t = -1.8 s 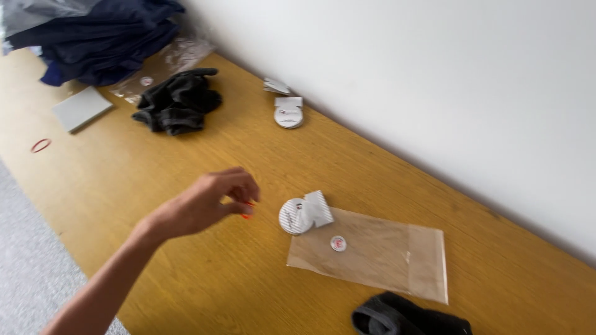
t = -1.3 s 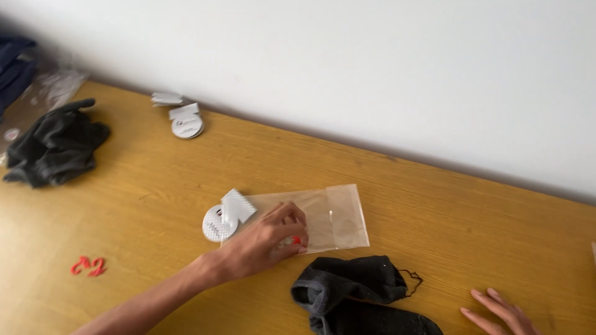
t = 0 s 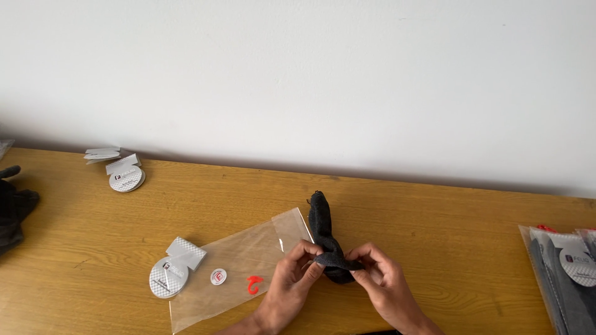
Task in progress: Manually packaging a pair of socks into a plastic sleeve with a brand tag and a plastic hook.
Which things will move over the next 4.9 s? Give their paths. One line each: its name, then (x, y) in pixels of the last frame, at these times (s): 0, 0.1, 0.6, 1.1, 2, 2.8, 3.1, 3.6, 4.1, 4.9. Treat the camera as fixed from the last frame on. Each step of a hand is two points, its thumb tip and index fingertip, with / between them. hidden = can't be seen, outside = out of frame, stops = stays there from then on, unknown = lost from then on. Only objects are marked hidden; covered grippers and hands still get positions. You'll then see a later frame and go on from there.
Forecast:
dark gray ankle sock: (327, 242) (326, 242) (330, 242) (334, 272) (337, 261) (335, 269) (340, 269) (342, 281) (354, 252) (352, 269)
left hand: (323, 261)/(323, 260) (325, 262)/(325, 261) (326, 265)/(325, 260) (325, 279)/(323, 275) (326, 269)/(320, 273) (331, 290)/(328, 260) (333, 275)/(329, 267) (326, 271)/(325, 272) (330, 276)/(326, 255) (327, 266)/(323, 278)
right hand: (352, 268)/(349, 264) (351, 269)/(349, 264) (348, 271)/(352, 269) (352, 281)/(352, 285) (360, 271)/(358, 275) (363, 286)/(334, 237) (354, 284)/(336, 259) (363, 284)/(343, 287) (363, 280)/(346, 255) (363, 282)/(355, 288)

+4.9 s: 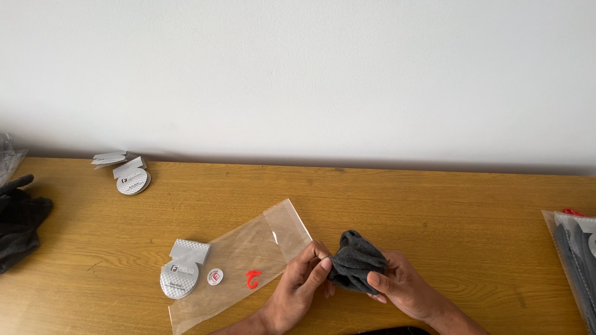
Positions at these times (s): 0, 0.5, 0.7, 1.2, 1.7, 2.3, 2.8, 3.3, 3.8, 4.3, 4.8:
dark gray ankle sock: (358, 263) (355, 272) (356, 265) (355, 277) (359, 287) (354, 256) (357, 244) (340, 251) (324, 241) (335, 255) (329, 258)
left hand: (329, 262)/(326, 274) (328, 260)/(325, 272) (331, 262)/(326, 271) (333, 265)/(329, 275) (340, 268)/(333, 277) (323, 259)/(323, 261) (317, 258)/(321, 261) (269, 251)/(286, 260) (259, 229)/(275, 236) (308, 240)/(300, 234) (301, 235)/(295, 239)
right hand: (367, 277)/(361, 283) (375, 303)/(351, 280) (356, 292)/(351, 277) (360, 296)/(359, 306) (373, 307)/(359, 297) (377, 258)/(376, 268) (391, 233)/(383, 225) (394, 236)/(387, 236) (382, 243)/(375, 232) (382, 240)/(375, 234) (369, 246)/(371, 264)

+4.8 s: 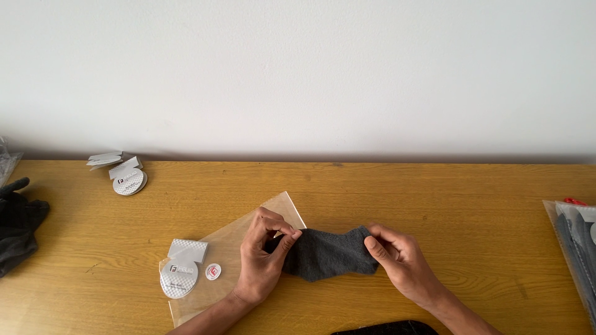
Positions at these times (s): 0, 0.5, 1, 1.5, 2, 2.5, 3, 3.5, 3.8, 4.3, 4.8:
dark gray ankle sock: (326, 253) (307, 238) (310, 235) (315, 237) (331, 257) (337, 258) (338, 234) (334, 222) (339, 217) (340, 219) (366, 249)
left hand: (297, 231)/(292, 235) (279, 215)/(270, 223) (278, 214)/(268, 223) (281, 214)/(270, 223) (284, 216)/(274, 222) (307, 233)/(313, 229) (297, 229)/(298, 220) (290, 224)/(280, 210) (287, 223)/(283, 207) (287, 222)/(282, 209) (341, 312)/(362, 287)
right hand: (366, 240)/(369, 258) (346, 255)/(344, 242) (355, 243)/(354, 238) (366, 238)/(362, 237) (382, 231)/(371, 246) (366, 236)/(362, 242) (391, 228)/(382, 217) (386, 227)/(399, 204) (400, 219)/(396, 210) (405, 217)/(401, 208) (366, 237)/(362, 223)

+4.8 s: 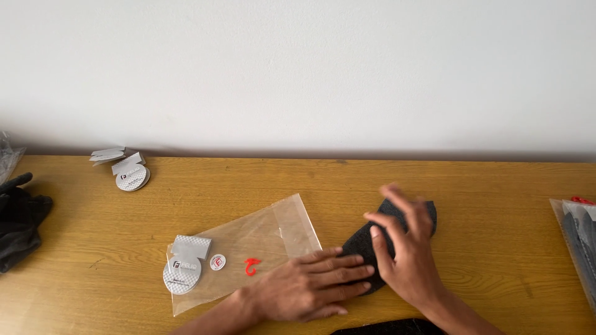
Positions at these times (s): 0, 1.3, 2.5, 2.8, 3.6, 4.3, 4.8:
dark gray ankle sock: (372, 244) (381, 228) (383, 216) stops
dark gray ankle sock: (389, 328) (389, 328) (356, 289) (352, 282) (350, 270) (352, 273) (355, 294)
left hand: (347, 307)/(367, 282) (346, 296)/(356, 282) (344, 289)/(337, 286) (330, 262)/(330, 269) (343, 283)/(337, 274) (327, 257)/(323, 264) (327, 263)/(326, 265)
right hand: (372, 232)/(368, 218) (380, 307)/(376, 278) (361, 294)/(355, 285) (374, 278)/(374, 287) (371, 276)/(366, 277) (377, 277)/(383, 277) (378, 284)/(346, 274)

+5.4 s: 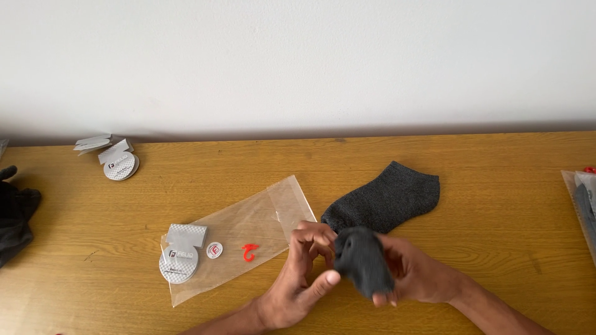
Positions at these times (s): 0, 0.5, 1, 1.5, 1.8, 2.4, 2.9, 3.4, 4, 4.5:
dark gray ankle sock: (362, 261) (362, 258) (369, 271) (372, 243) (371, 244) (368, 262) (375, 273) (369, 246) (373, 225) (383, 219)
left hand: (337, 272)/(332, 248) (346, 270)/(334, 256) (331, 257)/(323, 252) (345, 266)/(341, 265) (332, 252)/(332, 257) (325, 247)/(324, 253) (335, 259)/(331, 267) (309, 244)/(316, 246) (298, 242)/(310, 251) (323, 248)/(323, 236)
right hand: (374, 307)/(353, 270) (367, 283)/(347, 258) (384, 306)/(368, 290) (354, 281)/(363, 273) (368, 262)/(360, 264) (388, 283)/(402, 288) (401, 294)/(389, 309) (433, 244)/(381, 250) (434, 203)/(416, 202) (444, 196)/(424, 197)

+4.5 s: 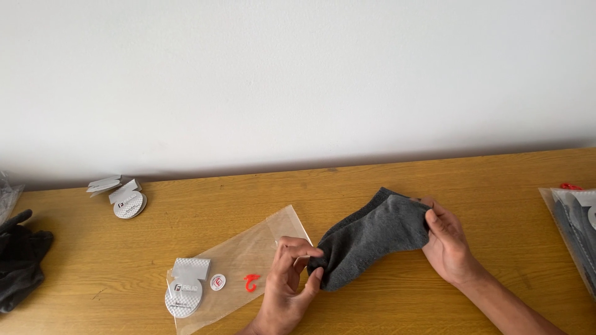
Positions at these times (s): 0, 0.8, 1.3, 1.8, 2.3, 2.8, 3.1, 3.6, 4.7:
dark gray ankle sock: (374, 237) (377, 233) (374, 216) (376, 221) (377, 224) (373, 230) (370, 230) (380, 220) (368, 229)
left hand: (319, 269)/(318, 257) (324, 261)/(322, 245) (330, 265)/(337, 241) (327, 268)/(338, 251) (311, 269)/(345, 252) (328, 267)/(348, 265) (341, 281)/(353, 266) (354, 301)/(356, 268) (340, 292)/(348, 274)
right hand: (429, 213)/(413, 215) (412, 200)/(416, 193) (407, 190)/(407, 175) (407, 192)/(404, 186) (408, 195)/(401, 195) (403, 196)/(396, 200) (401, 199)/(395, 199) (348, 287)/(330, 238) (406, 198)/(395, 180)

